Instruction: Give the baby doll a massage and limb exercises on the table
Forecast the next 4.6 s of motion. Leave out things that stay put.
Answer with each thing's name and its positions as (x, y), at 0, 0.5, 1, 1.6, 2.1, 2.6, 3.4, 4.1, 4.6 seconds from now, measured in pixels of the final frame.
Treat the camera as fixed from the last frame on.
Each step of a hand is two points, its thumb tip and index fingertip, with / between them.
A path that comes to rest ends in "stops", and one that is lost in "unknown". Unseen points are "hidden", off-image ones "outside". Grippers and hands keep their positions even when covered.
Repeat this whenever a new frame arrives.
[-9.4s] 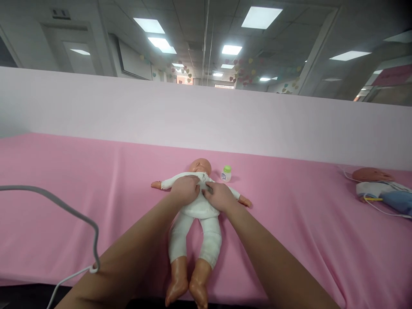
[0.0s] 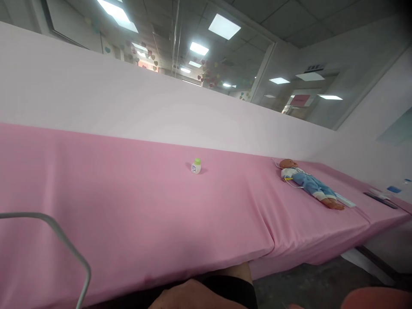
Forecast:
baby doll in white outfit: hidden (208, 265) (177, 206) (174, 204) (175, 205) (172, 210) (172, 213) stops

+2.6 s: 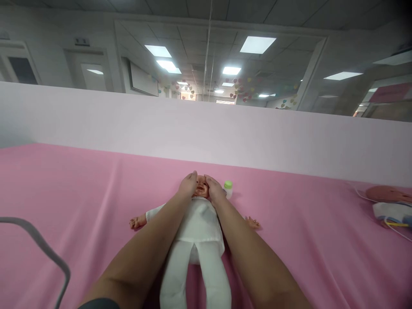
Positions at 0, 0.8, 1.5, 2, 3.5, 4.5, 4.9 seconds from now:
left hand: (195, 172)/(196, 175) (197, 179)/(195, 177) (199, 181)/(196, 177) (195, 179)/(195, 177) (197, 182)/(194, 177) (193, 181)/(192, 177) (199, 182)/(193, 177)

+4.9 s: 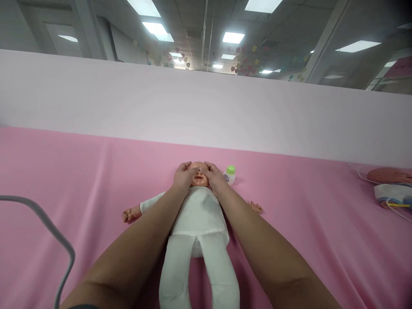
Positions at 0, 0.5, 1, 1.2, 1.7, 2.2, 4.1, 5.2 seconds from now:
baby doll in white outfit: (198, 230) (199, 230) (199, 230) (199, 230) (200, 231) (200, 231) (195, 216) (195, 214)

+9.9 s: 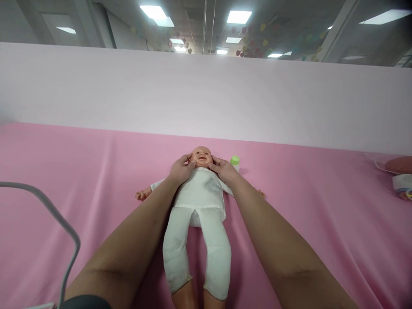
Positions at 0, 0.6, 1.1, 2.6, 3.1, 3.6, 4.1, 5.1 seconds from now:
baby doll in white outfit: (198, 205) (198, 206) (198, 214) stops
left hand: (195, 161)/(193, 155) (191, 157)/(193, 155) (181, 152)/(179, 157) unknown
right hand: (206, 163)/(204, 157) (210, 157)/(205, 160) (212, 153)/(209, 156) (232, 169)/(229, 156) (195, 186)/(190, 164) (166, 222)/(172, 182) (152, 238)/(161, 191) (158, 232)/(171, 182)

